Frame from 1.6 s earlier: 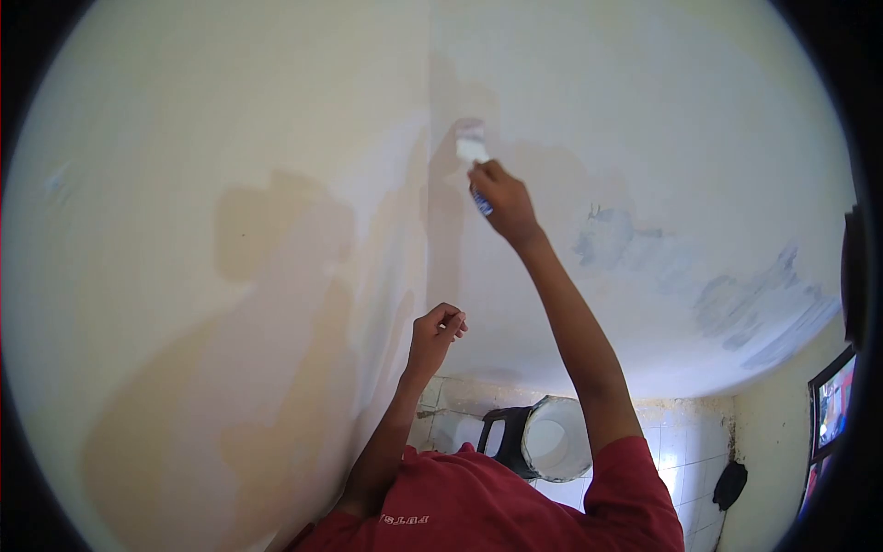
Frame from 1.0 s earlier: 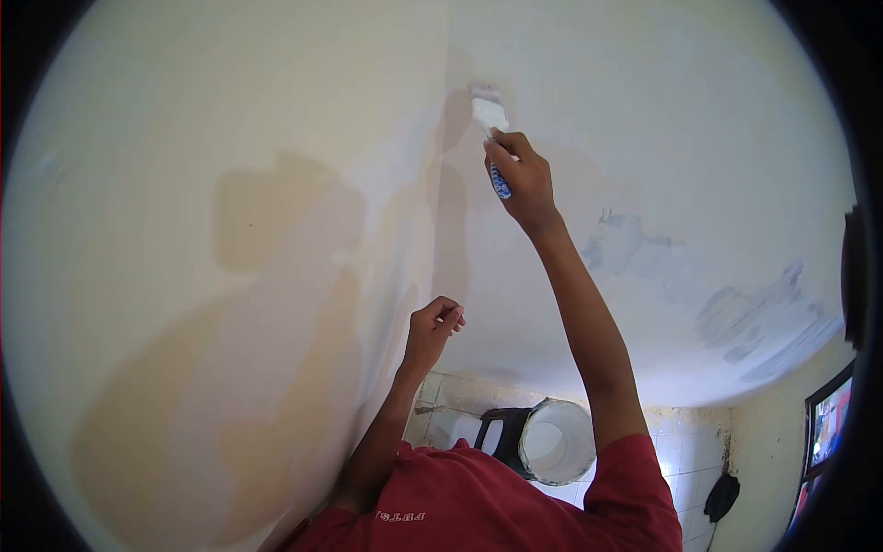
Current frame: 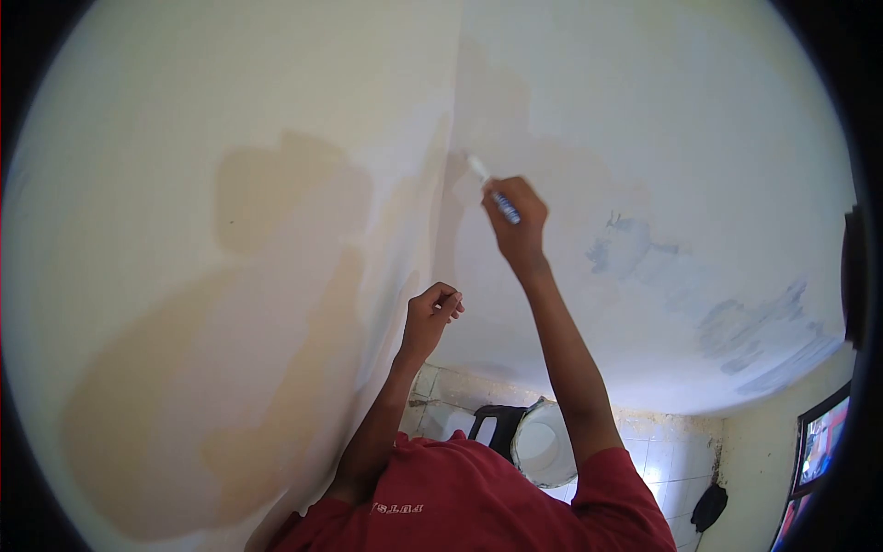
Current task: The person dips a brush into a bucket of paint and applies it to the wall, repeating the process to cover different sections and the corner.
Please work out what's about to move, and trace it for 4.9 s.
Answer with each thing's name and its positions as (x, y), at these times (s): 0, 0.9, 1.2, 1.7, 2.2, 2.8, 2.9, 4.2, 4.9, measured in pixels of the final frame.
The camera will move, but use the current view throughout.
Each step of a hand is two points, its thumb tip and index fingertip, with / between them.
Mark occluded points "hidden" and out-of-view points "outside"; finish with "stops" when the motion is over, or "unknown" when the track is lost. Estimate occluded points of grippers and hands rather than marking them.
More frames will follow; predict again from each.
paintbrush with blue patterned handle: (491, 185) (522, 163) (529, 193) (535, 185) (517, 227) (540, 170) (522, 205) (578, 193) (557, 356)
right hand: (488, 194)/(492, 186) (519, 179)/(521, 170) (524, 218)/(524, 205) (536, 202)/(535, 187) (515, 248)/(514, 238) (537, 196)/(534, 181) (519, 230)/(516, 219) (569, 204)/(571, 198) (564, 362)/(568, 363)

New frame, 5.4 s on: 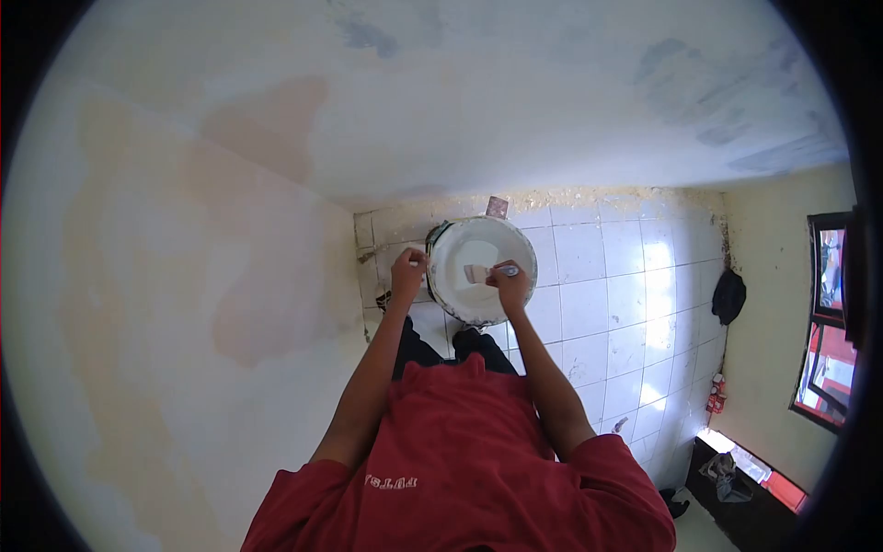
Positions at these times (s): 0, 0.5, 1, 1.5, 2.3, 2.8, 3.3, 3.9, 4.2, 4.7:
paintbrush with blue patterned handle: (490, 273) (490, 266) (497, 269) (498, 273) (500, 272) (504, 286) (504, 284) (514, 276) (510, 287) (504, 280)
left hand: (430, 256)/(426, 254) (453, 282)/(439, 271) (457, 283)/(444, 278) (459, 283)/(448, 282) (460, 284)/(450, 284) (462, 284)/(455, 285) stops
right hand: (497, 267)/(498, 266) (491, 263)/(491, 263) (498, 266)/(499, 268) (500, 276)/(501, 271) (505, 276)/(503, 270) (514, 275)/(514, 279) (507, 272)/(508, 275) (516, 285)/(516, 278) (515, 295)/(512, 288) (511, 287)/(506, 280)

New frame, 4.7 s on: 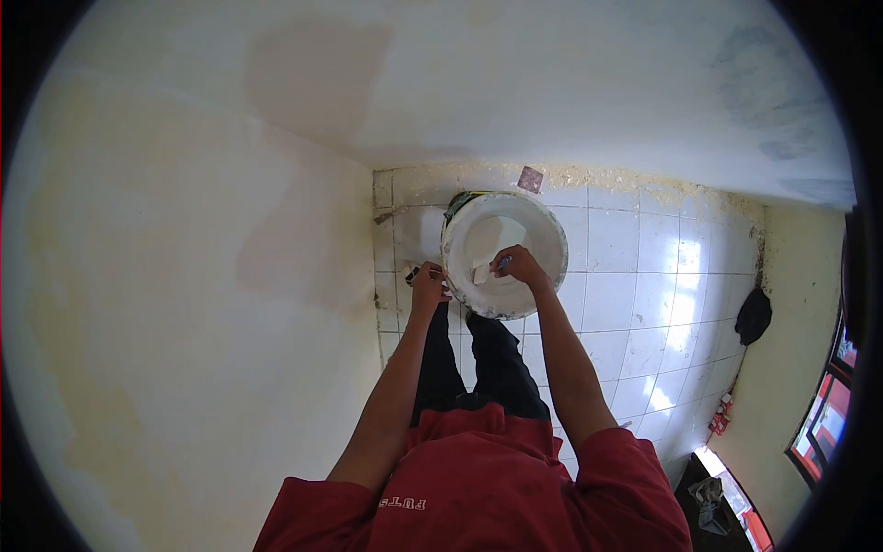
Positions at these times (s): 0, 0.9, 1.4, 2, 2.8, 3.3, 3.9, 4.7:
paintbrush with blue patterned handle: (491, 268) (481, 271) (474, 277) (516, 267) (515, 244) (166, 25) hidden (218, 13)
left hand: (447, 271)/(443, 271) (446, 272)/(442, 271) (447, 273)/(442, 272) (450, 274)/(445, 272) (382, 232)/(395, 244) (214, 153)/(230, 159) (181, 104)/(195, 110) (178, 80)/(194, 87)
right hand: (496, 276)/(494, 268) (479, 282)/(480, 280) (475, 292)/(472, 290) (520, 268)/(523, 264) (519, 256)/(519, 244) (181, 36)/(162, 22) unknown

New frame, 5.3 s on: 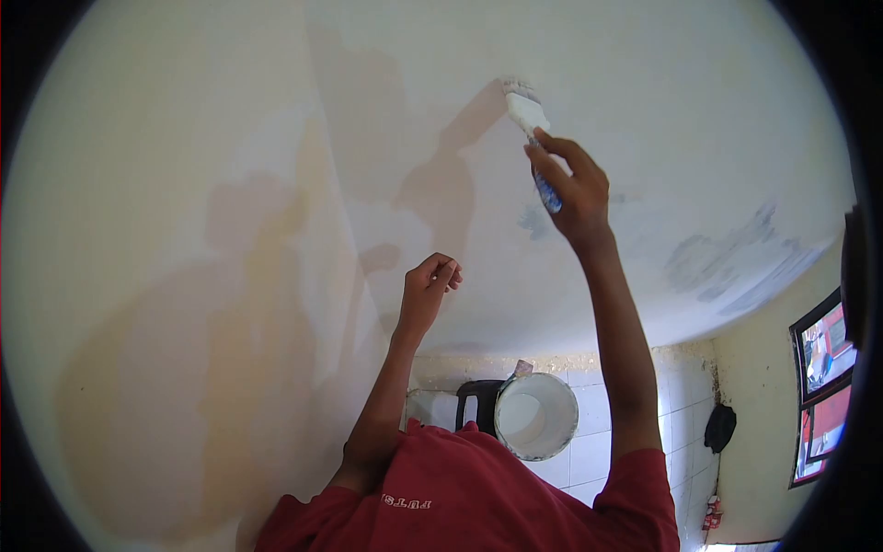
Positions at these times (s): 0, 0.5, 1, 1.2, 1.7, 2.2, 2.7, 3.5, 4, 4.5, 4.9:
paintbrush with blue patterned handle: (534, 139) (486, 221) (495, 141) (474, 206) (471, 135) (434, 219) (383, 158) (353, 126) (359, 212) (338, 122) (365, 242)
left hand: (452, 263)/(458, 273) (447, 263)/(453, 271) (438, 260)/(444, 269) (434, 258)/(440, 267) (433, 260)/(440, 267) (409, 250)/(417, 259) (400, 249)/(408, 258) (400, 256)/(406, 262) (399, 260)/(404, 262) (393, 263)/(397, 268) (399, 285)/(402, 285)
right hand: (534, 168)/(528, 150) (493, 237)/(484, 222) (501, 173)/(492, 154) (485, 232)/(474, 217) (477, 163)/(466, 145) (445, 235)/(431, 220) (394, 187)/(384, 177) (364, 154)/(351, 143) (375, 243)/(359, 230) (344, 153)/(335, 142) (379, 262)/(366, 249)

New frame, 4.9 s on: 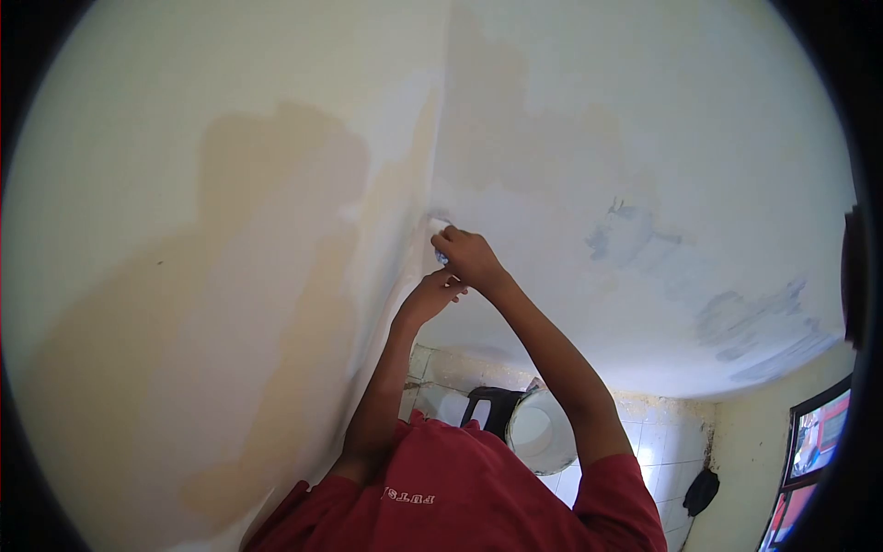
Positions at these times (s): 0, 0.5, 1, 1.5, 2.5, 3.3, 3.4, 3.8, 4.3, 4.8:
paintbrush with blue patterned handle: (441, 236) (513, 161) (507, 204) (491, 214) (500, 215) (535, 176) (539, 204) (555, 152) (554, 174) (521, 227)
left hand: (464, 282)/(465, 282) (462, 276)/(464, 280) (458, 277)/(461, 281) (463, 273)/(465, 276) (471, 271)/(473, 272) (464, 265)/(467, 267) (462, 264)/(466, 266) (460, 266)/(465, 267) (465, 266)/(468, 269) (466, 249)/(467, 264)
right hand: (449, 257)/(442, 243) (510, 189)/(506, 177) (504, 225)/(504, 210) (489, 230)/(493, 221) (498, 230)/(502, 224) (536, 192)/(542, 187) (540, 214)/(545, 210) (552, 171)/(559, 163) (551, 186)/(559, 181) (521, 234)/(529, 232)

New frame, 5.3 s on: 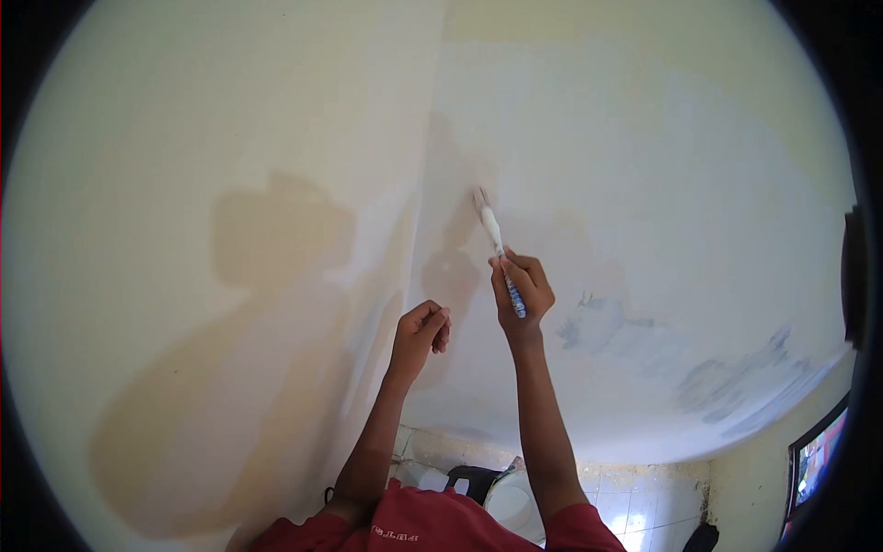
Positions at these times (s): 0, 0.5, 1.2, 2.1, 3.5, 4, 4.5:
paintbrush with blue patterned handle: (499, 251) (523, 284) (511, 295) (507, 197) (464, 246) (484, 160) (481, 278)
right hand: (495, 266)/(501, 262) (522, 294)/(525, 288) (510, 305)/(515, 298) (499, 209)/(505, 201) (466, 241)/(468, 246) (485, 172)/(487, 176) (478, 282)/(483, 278)

